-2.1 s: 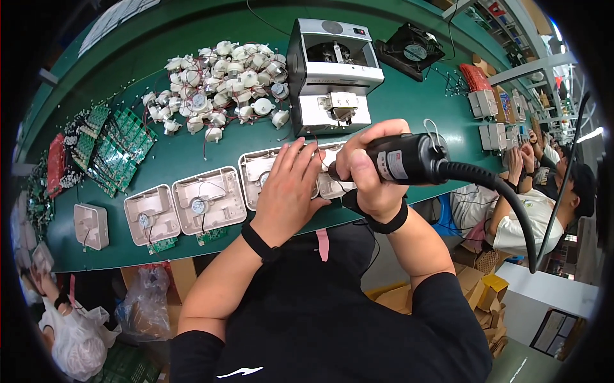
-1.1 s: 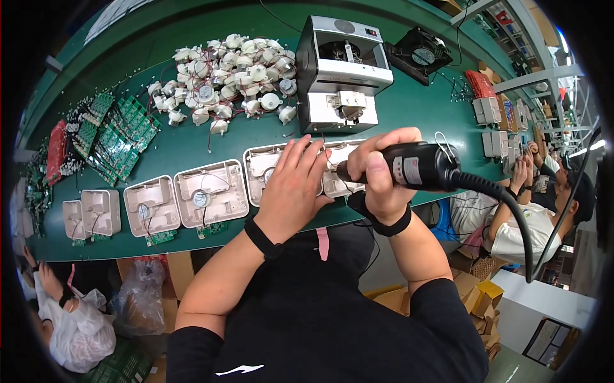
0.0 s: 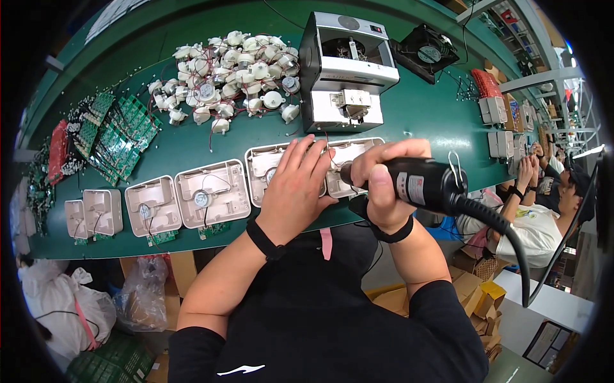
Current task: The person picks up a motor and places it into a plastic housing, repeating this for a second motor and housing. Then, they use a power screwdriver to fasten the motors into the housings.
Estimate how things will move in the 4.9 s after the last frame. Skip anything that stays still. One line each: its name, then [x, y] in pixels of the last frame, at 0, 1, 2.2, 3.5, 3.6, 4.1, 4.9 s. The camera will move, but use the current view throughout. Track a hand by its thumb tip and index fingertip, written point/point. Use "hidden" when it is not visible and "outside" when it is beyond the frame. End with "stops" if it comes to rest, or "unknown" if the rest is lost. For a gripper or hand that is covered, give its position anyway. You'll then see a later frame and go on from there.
black power screwdriver: [414, 183] [488, 204] [397, 183] [391, 169] [395, 166] [393, 168] [400, 169]
white plastic housing with motor: hidden [358, 177] [341, 178] [343, 172] [347, 169] [345, 172] [352, 174]
right hand: [369, 164]/[390, 147] [478, 191]/[485, 165] [385, 190]/[396, 182] [379, 187]/[397, 176] [380, 185]/[400, 174] [382, 189]/[399, 180] [390, 189]/[405, 180]

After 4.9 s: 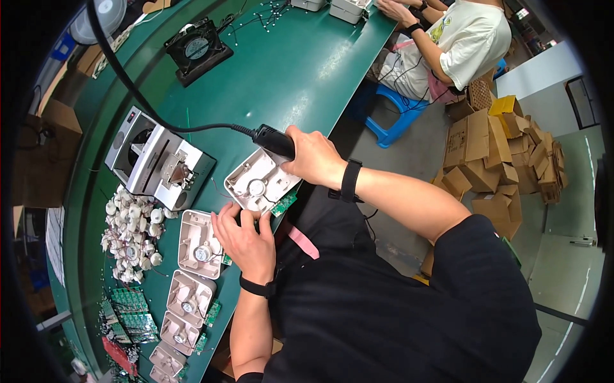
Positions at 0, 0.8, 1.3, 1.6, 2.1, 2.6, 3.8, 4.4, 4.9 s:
black power screwdriver: [275, 142] [254, 124] [244, 132] [249, 130] [271, 93] [229, 49] [212, 129] [206, 131] [134, 124]
white plastic housing with motor: [261, 182] [254, 167] [247, 173] [247, 171] [265, 133] [232, 156] stops
white plastic housing with motor: [200, 244] [211, 235] [215, 241] [215, 241] [218, 209] [195, 205] [216, 193] stops
white plastic housing with motor: [190, 298] [190, 298] [190, 298] [190, 298] [201, 257] [198, 245] stops
white plastic housing with motor: [179, 332] [179, 332] [179, 332] [180, 329] [185, 298] [186, 285] stops
left hand: [263, 214]/[253, 218] [238, 257]/[183, 232] [216, 319]/[156, 300] [217, 327]/[168, 306] [220, 290]/[171, 269] [187, 294]/[150, 295] [241, 220]/[232, 194] unknown
right hand: [287, 164]/[291, 141] [262, 147]/[262, 122] [252, 157]/[249, 130] [257, 155]/[254, 128] [274, 117]/[275, 93] [196, 41]/[201, 41] [189, 155]/[190, 139] [186, 163]/[185, 145] [116, 149]/[115, 133]

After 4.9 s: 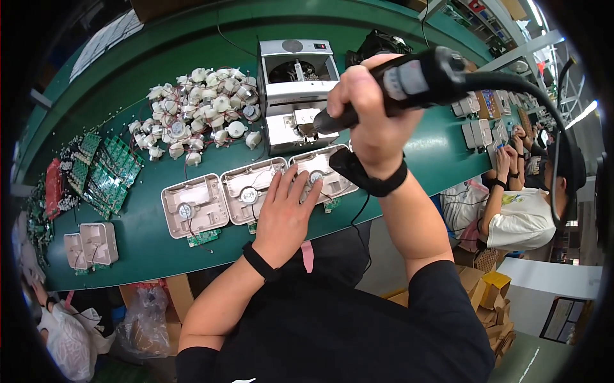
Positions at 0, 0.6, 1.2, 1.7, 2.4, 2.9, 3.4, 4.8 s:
black power screwdriver: [395, 88] [380, 163] [365, 164] [359, 156] [381, 81] [328, 169] [304, 168] [293, 161]
white plastic housing with motor: [323, 172] [313, 176] [312, 177] [312, 175] [324, 176] stops
left hand: [303, 205]/[316, 181] [305, 204]/[318, 184] [309, 205]/[319, 186] [309, 204]/[319, 185] [299, 217]/[295, 178] [253, 235]/[252, 196] [245, 223]/[253, 197] [250, 201]/[246, 183]
right hand: [358, 73]/[367, 63] [333, 156]/[347, 138] [317, 158]/[333, 143] [315, 154]/[332, 138] [348, 67]/[354, 63] [279, 166]/[292, 143] [258, 171]/[272, 145] [243, 176]/[255, 149]

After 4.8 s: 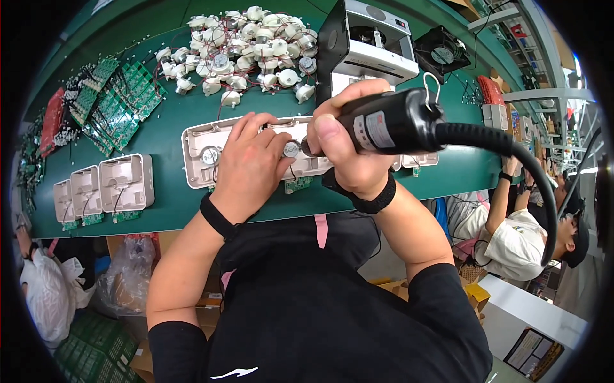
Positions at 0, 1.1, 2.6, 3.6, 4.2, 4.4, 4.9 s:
black power screwdriver: [382, 124] [465, 68] [450, 123] [369, 122] [299, 103] [329, 115] [468, 82]
white plastic housing with motor: [296, 146] [337, 162] stops
white plastic housing with motor: [209, 154] [221, 147] [219, 153] [257, 153] [251, 154] [254, 155] [257, 153]
left hand: [288, 158]/[289, 137] [254, 186]/[252, 116] [276, 183]/[273, 120] [243, 163]/[225, 121] [246, 163]/[228, 119] [245, 166]/[225, 122] [248, 167]/[223, 120]
right hand: [316, 126]/[341, 99] [446, 45]/[444, 47] [397, 100]/[414, 81] [296, 122]/[320, 91] [242, 126]/[250, 94] [266, 126]/[282, 92] [454, 56]/[454, 52]

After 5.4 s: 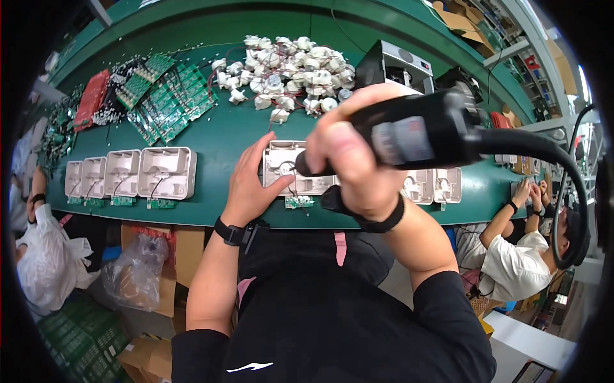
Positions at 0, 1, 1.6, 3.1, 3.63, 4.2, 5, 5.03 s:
black power screwdriver: [398, 134] [301, 137] [234, 147] [268, 155] [285, 144] [308, 142] [345, 166] [349, 170]
white plastic housing with motor: [417, 186] [417, 186] [417, 186] [385, 196] [401, 197] [449, 159] [470, 146] [470, 146]
white plastic housing with motor: [374, 174] [374, 174] [374, 174] [461, 187] [475, 187] [499, 169] [502, 154] [502, 154]
white plastic housing with motor: [295, 169] [277, 175] [309, 164] [408, 171] [429, 174] [471, 153] [487, 144] [487, 144]
left hand: [292, 175]/[275, 133] [289, 179]/[278, 141] [274, 223]/[265, 186] [285, 216]/[279, 204] [301, 207]/[296, 197] [321, 207]/[315, 198] [340, 222]/[333, 210] [343, 222]/[334, 210]
right hand: [335, 133]/[354, 102] [259, 149]/[271, 127] [235, 188]/[262, 140] [428, 182]/[432, 191] [444, 184]/[448, 191] [483, 162]/[484, 167] [460, 156]/[458, 157] [437, 166]/[436, 164]

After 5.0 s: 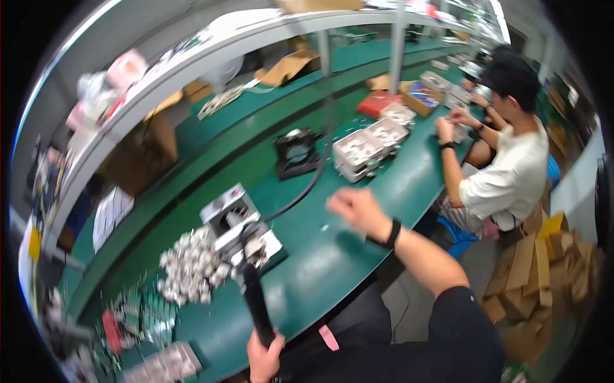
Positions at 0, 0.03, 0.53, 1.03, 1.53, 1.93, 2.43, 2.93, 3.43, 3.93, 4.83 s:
black power screwdriver: [256, 304] [263, 304] [312, 225] [309, 222] [296, 234] stops
white plastic housing: [180, 360] [180, 360] [180, 360] [180, 360] [197, 352] [238, 327] [297, 281] [308, 276] stops
white plastic housing: [158, 369] [158, 369] [158, 369] [158, 369] [173, 366] [207, 348] [255, 314] [266, 307] [271, 307] stops
white plastic housing: [141, 375] [141, 375] [141, 375] [141, 375] [156, 376] [183, 364] [220, 342] [227, 332] [233, 332] stops
white plastic housing: outside outside outside [137, 382] [143, 382] [163, 374] [193, 357] [197, 352] [199, 352] stops
small white motor: hidden hidden [164, 287] [164, 287] [164, 287] [164, 287] [164, 287] [164, 287] [164, 287] [164, 287] [153, 274]
left hand: [282, 338]/[275, 333] [286, 336]/[278, 331] [233, 352]/[218, 343] [146, 379]/[139, 380] outside/[151, 382] [179, 377]/[175, 375] [214, 358]/[209, 356] [217, 350]/[213, 350] [222, 351]/[216, 350] [182, 328]/[177, 326] [148, 273]/[156, 269]
right hand: [335, 204]/[339, 204] [318, 240]/[319, 236] [305, 227]/[314, 232] [297, 210]/[301, 200] [303, 226]/[308, 212] [270, 316]/[267, 301] [307, 269]/[309, 256] [323, 259]/[324, 249] [326, 259]/[326, 249] [335, 249]/[335, 236] [356, 270]/[357, 259]

